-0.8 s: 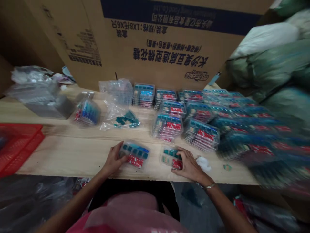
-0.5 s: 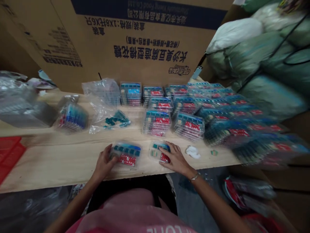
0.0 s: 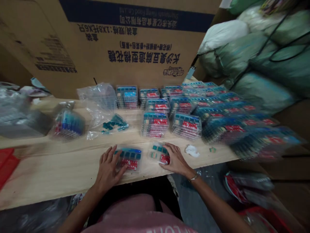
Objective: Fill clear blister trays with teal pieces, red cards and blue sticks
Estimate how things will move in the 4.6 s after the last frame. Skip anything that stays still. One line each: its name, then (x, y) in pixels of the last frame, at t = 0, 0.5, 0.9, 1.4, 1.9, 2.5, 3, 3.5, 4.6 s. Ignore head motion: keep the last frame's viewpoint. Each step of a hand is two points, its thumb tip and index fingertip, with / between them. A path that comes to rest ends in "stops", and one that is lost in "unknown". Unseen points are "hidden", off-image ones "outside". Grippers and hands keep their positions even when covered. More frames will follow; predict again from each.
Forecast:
clear blister tray with teal pieces and red card: (160, 154) (164, 154) (163, 155) (168, 153) (160, 163) (145, 169) (141, 177) (133, 190) (146, 156)
left hand: (125, 164)/(123, 151) (153, 159)/(154, 159) (147, 156)/(153, 146) (147, 156)/(147, 142) (148, 161)/(151, 156) (135, 171)/(135, 162) (133, 184)/(135, 175) (116, 208)/(123, 191) (139, 159)/(136, 149)
right hand: (162, 164)/(162, 147) (166, 164)/(167, 149) (166, 168)/(168, 147) (173, 165)/(167, 148) (171, 175)/(159, 159) (158, 181)/(145, 171) unknown

